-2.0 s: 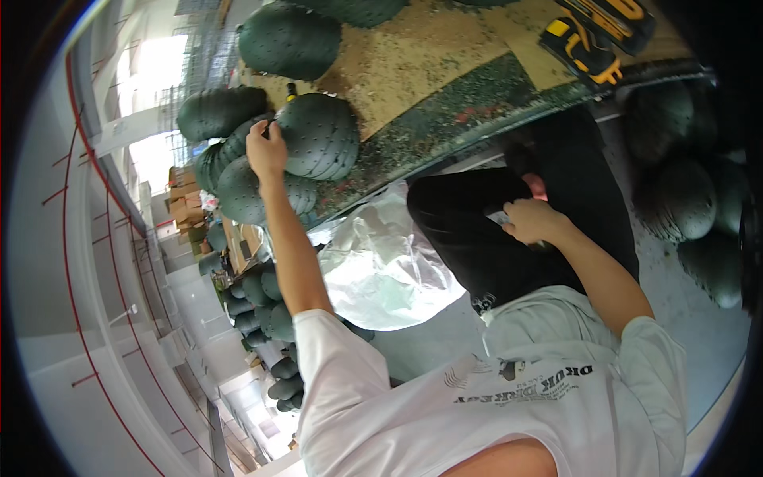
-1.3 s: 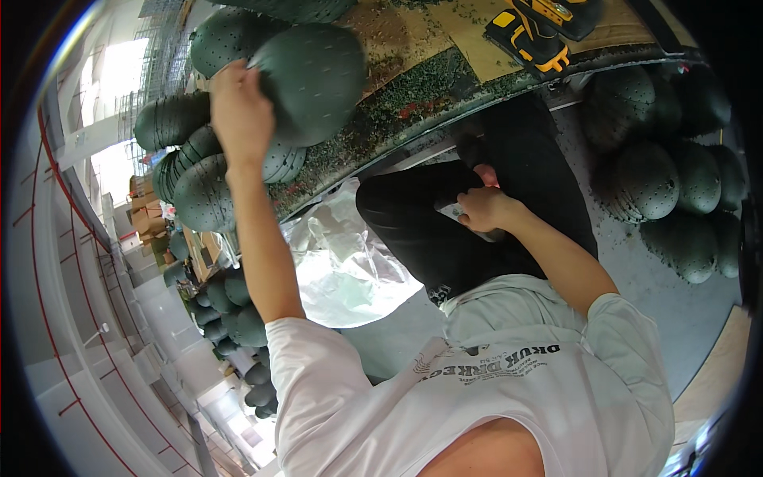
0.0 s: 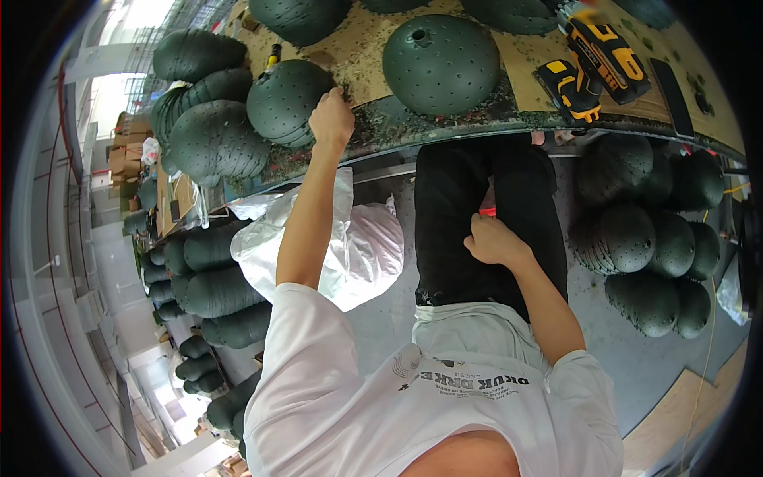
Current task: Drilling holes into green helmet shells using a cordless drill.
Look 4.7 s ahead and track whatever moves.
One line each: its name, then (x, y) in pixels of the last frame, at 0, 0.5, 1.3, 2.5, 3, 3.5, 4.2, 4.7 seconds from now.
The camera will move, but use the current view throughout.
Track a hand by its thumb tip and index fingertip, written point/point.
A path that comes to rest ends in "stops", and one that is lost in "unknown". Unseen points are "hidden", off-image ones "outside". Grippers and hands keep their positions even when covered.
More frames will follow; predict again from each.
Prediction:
small thin green stick: hidden hidden hidden hidden (462, 207) (479, 216) (479, 220) (453, 196)
left hand: (344, 103)/(340, 92) (338, 108)/(329, 96) (458, 221)/(456, 226) (466, 241)/(472, 241) (455, 203)/(466, 194) (467, 204)/(479, 195) (471, 205)/(476, 192) (450, 200)/(447, 191)
right hand: (471, 237)/(482, 228) (454, 242)/(464, 227) (472, 199)/(477, 222) (484, 257)/(472, 263) (474, 221)/(462, 234) (491, 223)/(477, 244) (487, 224)/(473, 248) (494, 221)/(475, 235)

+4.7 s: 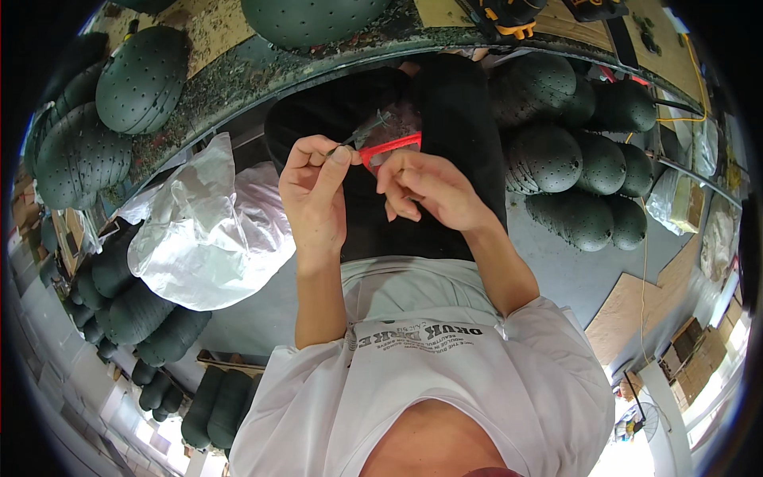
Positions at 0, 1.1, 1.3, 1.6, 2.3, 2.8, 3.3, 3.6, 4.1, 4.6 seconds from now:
small thin green stick: (343, 145) (382, 165) (379, 166) hidden hidden hidden hidden hidden hidden hidden
left hand: (340, 152)/(334, 141) (354, 165)/(347, 156) (348, 169)/(342, 160) (185, 101)/(180, 94) (293, 185)/(265, 172) (308, 134)/(256, 136) (294, 120)/(262, 112) (290, 120)/(262, 111) (289, 109)/(271, 104) (284, 104)/(271, 102)
right hand: (403, 169)/(381, 190) (412, 160)/(414, 193) (413, 159)/(416, 191) (409, 138)/(411, 158) (368, 152)/(366, 154) (369, 148)/(373, 156) (357, 170)/(362, 170) (359, 185)/(368, 180) stops

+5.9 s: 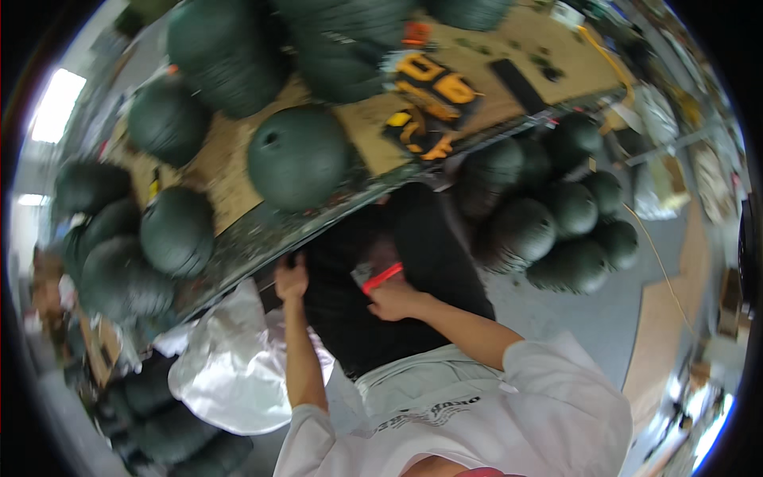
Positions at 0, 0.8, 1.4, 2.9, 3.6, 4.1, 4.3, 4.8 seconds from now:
left hand: (300, 251)/(287, 251) (325, 268)/(289, 259) (324, 266)/(288, 258) (321, 267)/(287, 259) (323, 265)/(289, 256) (328, 265)/(290, 252) (328, 270)/(290, 256) (313, 291)/(278, 281)
right hand: (372, 308)/(379, 300) (380, 302)/(382, 293) (407, 332)/(399, 335) (525, 426)/(526, 432) (540, 445)/(541, 452) (554, 472)/(557, 473) outside (438, 365)/(415, 371)

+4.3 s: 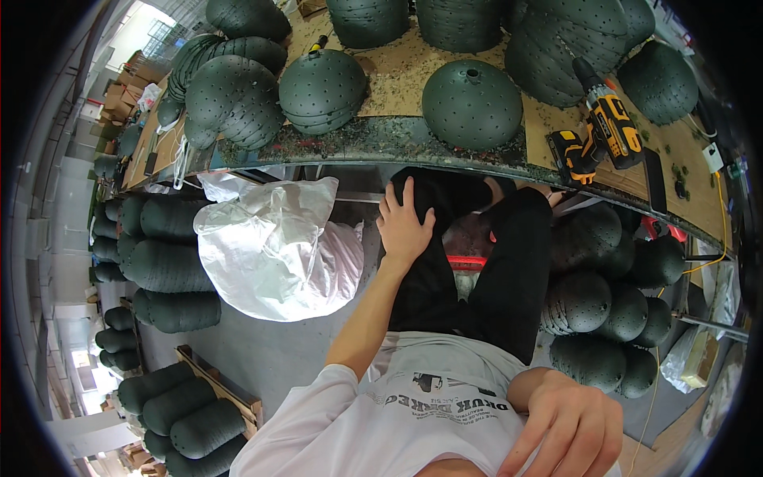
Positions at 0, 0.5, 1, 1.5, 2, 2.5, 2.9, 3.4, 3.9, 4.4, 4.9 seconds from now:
green perforated helmet shell: (472, 104) (472, 104) (472, 104) (472, 104) (476, 115) (475, 117) (473, 117) (475, 118) stops
yellow and black cordless drill: (602, 129) (602, 129) (602, 129) (602, 129) (602, 129) (578, 163) (568, 239) (531, 239) (529, 242) (530, 243) (523, 227)
left hand: (429, 212)/(408, 178) (403, 221)/(381, 192) (417, 220)/(398, 189) (433, 171)/(430, 162) (495, 69)/(489, 65) stops
right hand: outside (522, 322)/(494, 320) (436, 258)/(434, 261) (436, 272)/(440, 270) (560, 219)/(570, 209) (581, 124)/(582, 119) (540, 235)/(536, 222) (502, 247)/(506, 232) (501, 249)/(507, 231) (503, 249)/(511, 236) (500, 239)/(509, 227)

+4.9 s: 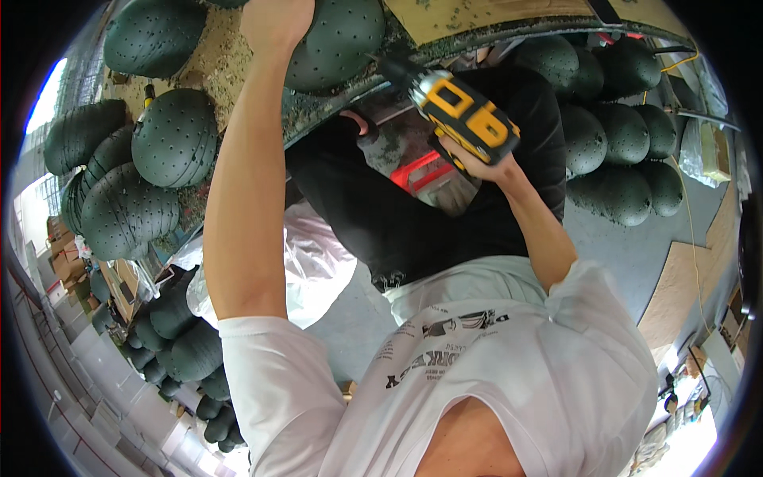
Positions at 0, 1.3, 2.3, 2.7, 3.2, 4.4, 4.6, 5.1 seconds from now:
green perforated helmet shell: (331, 41) (311, 37) (316, 36) (318, 33) (311, 37) (319, 30) stops
yellow and black cordless drill: (460, 117) (470, 5) outside hidden outside outside stops
right hand: (443, 142)/(443, 125) (487, 60)/(474, 40) outside outside outside outside outside outside

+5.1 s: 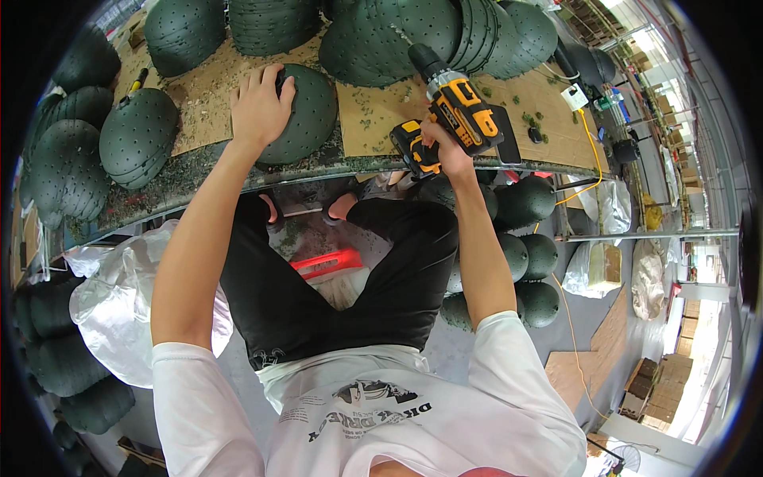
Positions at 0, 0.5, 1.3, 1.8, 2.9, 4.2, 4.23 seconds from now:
yellow and black cordless drill: (453, 116) (426, 104) (433, 106) stops
stack of nested green helmet shells: (423, 33) (423, 33) (450, 38) (449, 28) (433, 27) (385, 37) (384, 38)
left hand: (290, 80)/(279, 67) (289, 84)/(280, 69) outside (411, 34)/outside (375, 25)/outside outside outside
right hand: (425, 124)/(424, 112) (398, 121)/(400, 116) (524, 51)/(510, 66) (509, 13)/(509, 18) outside outside outside

